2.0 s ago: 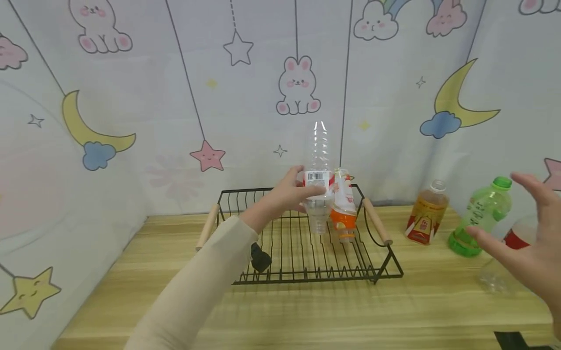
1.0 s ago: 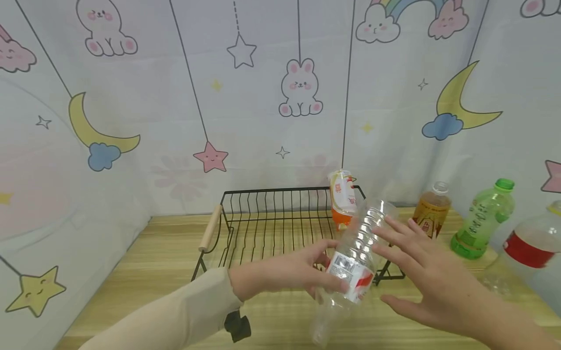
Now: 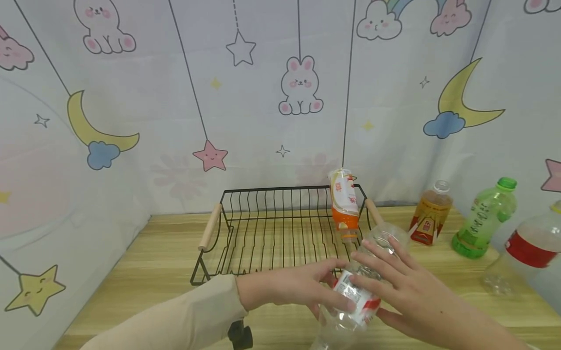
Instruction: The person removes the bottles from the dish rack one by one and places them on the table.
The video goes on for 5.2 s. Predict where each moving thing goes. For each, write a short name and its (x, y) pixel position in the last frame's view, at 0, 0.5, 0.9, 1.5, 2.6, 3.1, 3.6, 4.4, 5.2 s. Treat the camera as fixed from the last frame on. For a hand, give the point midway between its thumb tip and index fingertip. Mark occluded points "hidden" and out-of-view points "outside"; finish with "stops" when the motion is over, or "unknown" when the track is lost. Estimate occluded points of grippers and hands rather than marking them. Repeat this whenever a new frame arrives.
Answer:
clear plastic bottle with red and white label: (360, 291) (377, 259) (385, 244) (400, 230) (458, 224) (466, 220) (471, 218) (466, 232) (466, 235)
left hand: (347, 283) (343, 236) (332, 209) (335, 178) (325, 166) (329, 173) (329, 177) (341, 197) (340, 201)
right hand: (352, 290) (368, 260) (381, 244) (403, 230) (444, 223) (453, 223) (455, 222) (456, 235) (458, 239)

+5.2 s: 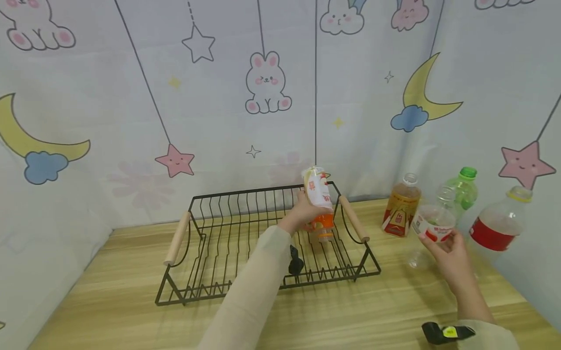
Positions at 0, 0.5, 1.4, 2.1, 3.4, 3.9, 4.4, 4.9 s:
plastic bottle with orange and white label: (320, 205) (320, 204) (315, 189) (317, 188) (325, 281) (331, 296) (340, 294) (380, 273)
left hand: (314, 200) (314, 200) (311, 187) (311, 183) (319, 267) (321, 289) (322, 277) (303, 252)
right hand: (426, 230) (426, 230) (444, 215) (433, 199) (324, 282) (315, 305) (324, 299) (367, 275)

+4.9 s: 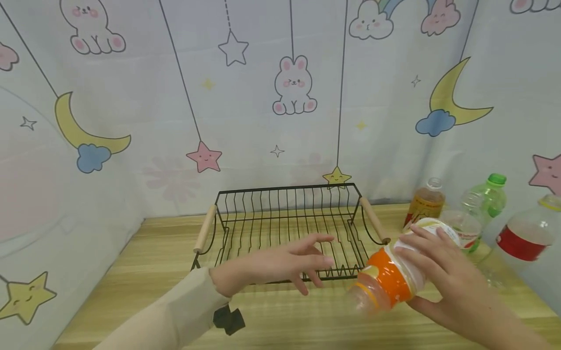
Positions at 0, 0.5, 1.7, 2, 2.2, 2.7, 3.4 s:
plastic bottle with orange and white label: (405, 267) (451, 266) (497, 276) (496, 278) (496, 280) stops
left hand: (328, 247) (312, 238) (301, 255) (303, 260) (305, 265) stops
right hand: (391, 271) (443, 265) (482, 268) (483, 268) (484, 270) stops

